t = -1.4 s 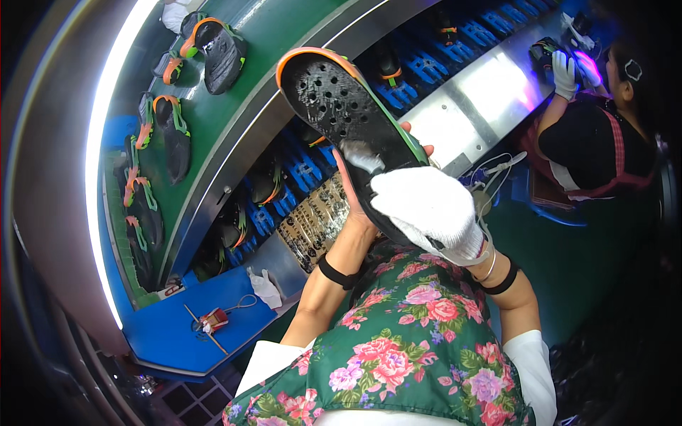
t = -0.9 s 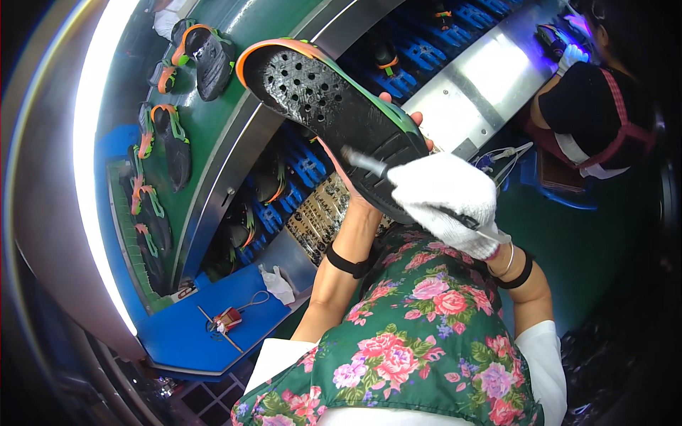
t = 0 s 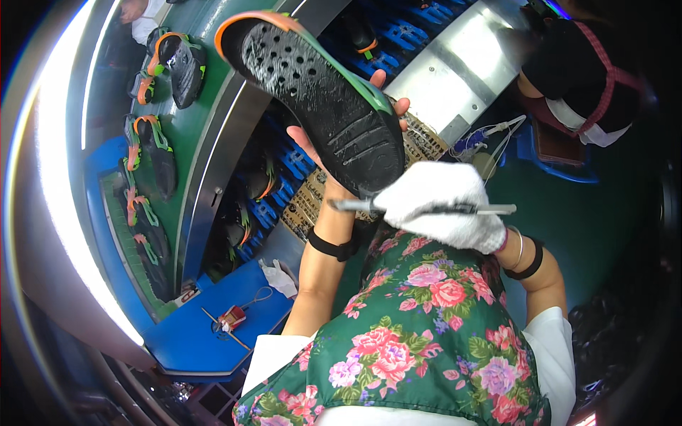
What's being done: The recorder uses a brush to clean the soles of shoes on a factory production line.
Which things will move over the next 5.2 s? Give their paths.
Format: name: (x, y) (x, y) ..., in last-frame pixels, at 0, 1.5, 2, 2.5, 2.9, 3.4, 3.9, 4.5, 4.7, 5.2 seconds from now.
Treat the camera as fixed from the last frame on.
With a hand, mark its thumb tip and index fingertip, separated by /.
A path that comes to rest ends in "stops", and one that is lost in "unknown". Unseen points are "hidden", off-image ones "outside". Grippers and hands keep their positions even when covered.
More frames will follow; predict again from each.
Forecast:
brush with attached tube: (389, 207) (397, 198) (390, 219) (380, 204) (423, 142) (402, 159) (397, 183) (499, 173) (519, 169) (522, 141)
black sole with orange and green trim: (320, 104) (403, 117) (400, 104) (370, 88) (394, 99) (374, 110) (354, 74) (257, 16) hidden outside
left hand: (281, 128)/(368, 73) (365, 95)/(396, 102) (349, 88)/(379, 91) (319, 76)/(391, 62) (352, 99)/(401, 90) (341, 115)/(397, 99) (317, 94)/(390, 69) (194, 103)/(338, 12) unknown
right hand: (403, 213)/(395, 209) (417, 228)/(398, 220) (413, 236)/(392, 232) (398, 216)/(394, 212) (430, 143)/(423, 133) (420, 159)/(406, 150) (410, 200)/(401, 192) (511, 182)/(513, 167) (520, 176)/(523, 160) (520, 143)/(518, 133)

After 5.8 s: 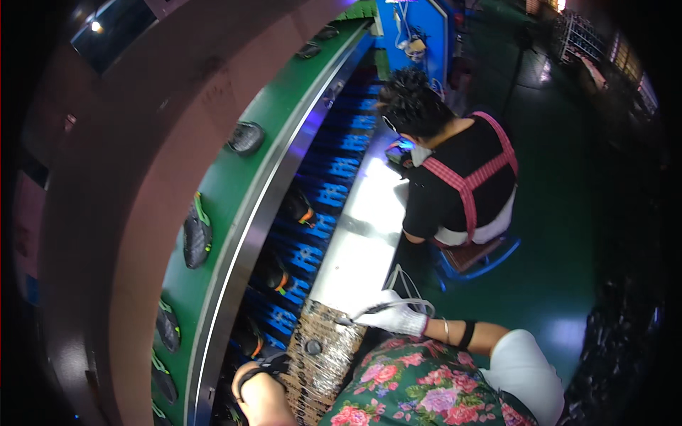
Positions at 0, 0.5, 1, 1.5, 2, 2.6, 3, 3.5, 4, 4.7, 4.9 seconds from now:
brush with attached tube: (362, 314) (345, 340) (329, 347) (329, 343) (330, 335) (337, 329) (339, 333) (351, 313) (367, 300) (390, 291) (388, 286)
black sole with orange and green trim: (197, 232) (197, 232) (197, 232) (197, 232) (197, 232) (197, 232) (197, 232) (197, 232) (192, 246) (189, 239) (194, 231)
left hand: outside outside outside outside outside (216, 376)/(179, 386) (244, 371)/(211, 381) (234, 299)/(197, 286) (201, 259)/(167, 265) (197, 254)/(167, 264) (203, 248)/(178, 258)
right hand: (356, 321)/(354, 316) (338, 345)/(337, 342) (332, 352)/(327, 347) (330, 347)/(325, 342) (331, 340)/(326, 335) (334, 332)/(330, 328) (335, 340)/(331, 334) (350, 319)/(344, 315) (366, 305)/(359, 300) (390, 295)/(382, 288) (390, 289)/(382, 283)

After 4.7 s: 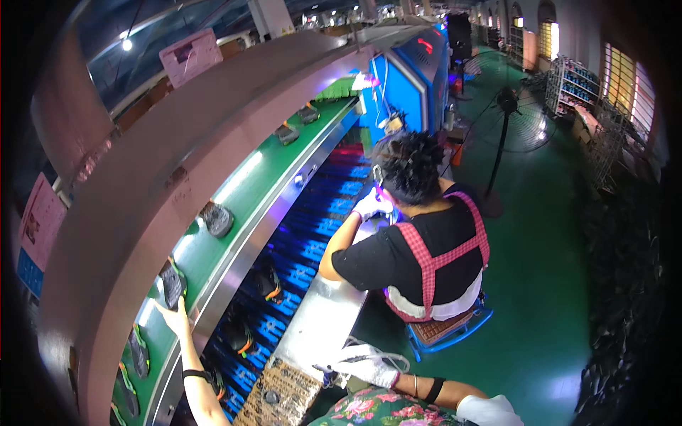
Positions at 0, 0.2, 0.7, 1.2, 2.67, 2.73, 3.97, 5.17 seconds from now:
brush with attached tube: (339, 365) (339, 360) (336, 356) (331, 360) (331, 363) (330, 364) (326, 366) (297, 388)
left hand: (178, 298)/(152, 298) (184, 294)/(162, 296) (174, 297)/(154, 300) (171, 302)/(151, 304) (175, 302)/(154, 311) (176, 300)/(155, 310) (184, 299)/(159, 303) (237, 314)/(233, 275)
right hand: (338, 369)/(332, 361) (340, 364)/(334, 357) (341, 359)/(336, 355) (333, 363)/(326, 358) (333, 368)/(327, 362) (333, 369)/(326, 363) (328, 369)/(323, 364) (294, 389)/(293, 385)

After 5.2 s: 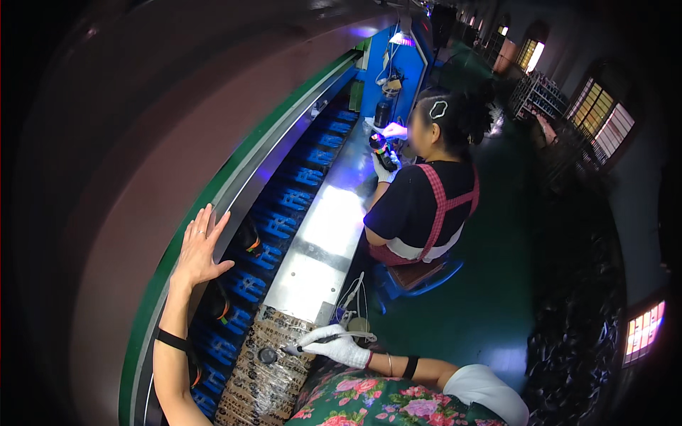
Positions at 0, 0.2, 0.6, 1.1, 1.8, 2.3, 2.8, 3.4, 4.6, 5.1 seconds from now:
brush with attached tube: (309, 345) (300, 350) (302, 354) (312, 356) (316, 361) (320, 361) (316, 354) (327, 353) (326, 308) (326, 270)
left hand: (228, 263)/(228, 211) (232, 255)/(226, 205) (233, 245)/(220, 201) (232, 242)/(221, 198) (229, 238)/(209, 195) unknown
right hand: (307, 347)/(303, 343) (299, 353)/(295, 348) (299, 356)/(295, 352) (310, 360)/(304, 352) (315, 364)/(312, 359) (318, 364)/(314, 359) (315, 357)/(311, 350) (323, 355)/(321, 350) (326, 312)/(321, 307) (326, 268)/(321, 264)

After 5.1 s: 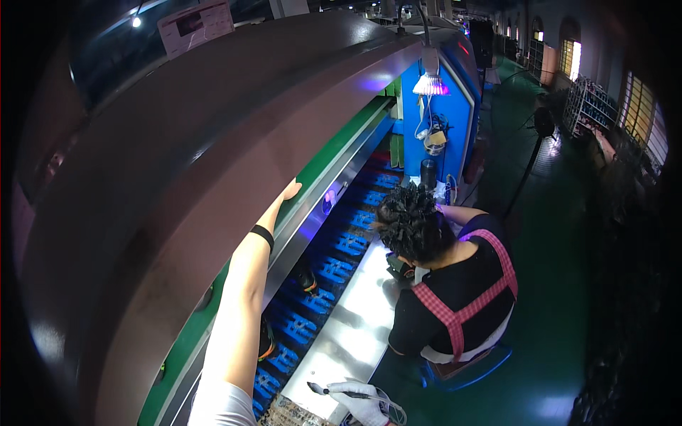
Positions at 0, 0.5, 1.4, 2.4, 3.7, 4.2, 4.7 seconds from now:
brush with attached tube: (335, 392) (341, 379) (327, 411) outside outside (282, 425) outside
black sole with orange and green trim: (306, 168) (313, 171) (205, 363) outside outside outside (281, 425)
left hand: (299, 187)/(292, 157) (297, 197)/(294, 188) (171, 374)/(161, 367) outside outside/(304, 414) (264, 423)/(304, 407) outside/(299, 412)
right hand: (334, 390)/(331, 385) (339, 383)/(336, 378) (326, 414)/(324, 408) outside outside outside outside

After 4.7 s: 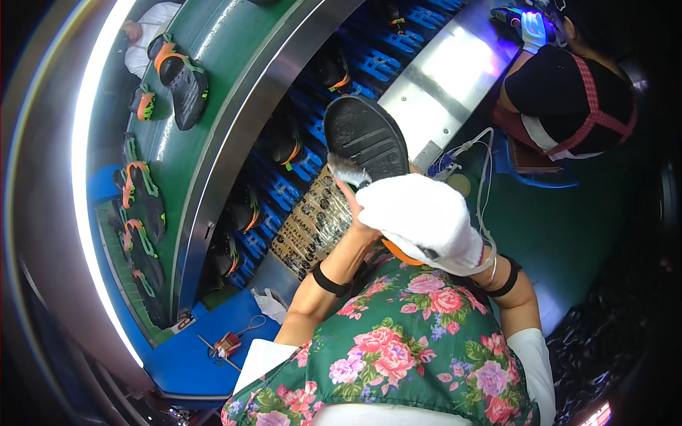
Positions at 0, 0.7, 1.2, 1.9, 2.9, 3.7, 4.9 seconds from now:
brush with attached tube: (375, 190) (384, 196) (398, 193) (405, 208) (408, 215) (410, 223) (420, 210)
black sole with orange and green trim: (373, 168) (369, 158) (358, 157) (351, 145) (348, 129) (353, 127) (398, 125)
left hand: (344, 184)/(385, 158) (318, 161)/(400, 154) (297, 164)/(388, 149) (285, 157)/(383, 141) (271, 142)/(380, 121) (268, 144)/(387, 119) (306, 108)/(427, 118)
right hand: (394, 218)/(382, 203) (397, 225)/(384, 211) (410, 224)/(400, 218) (415, 237)/(406, 231) (420, 238)/(414, 228) (420, 246)/(411, 241) (427, 236)/(419, 228)

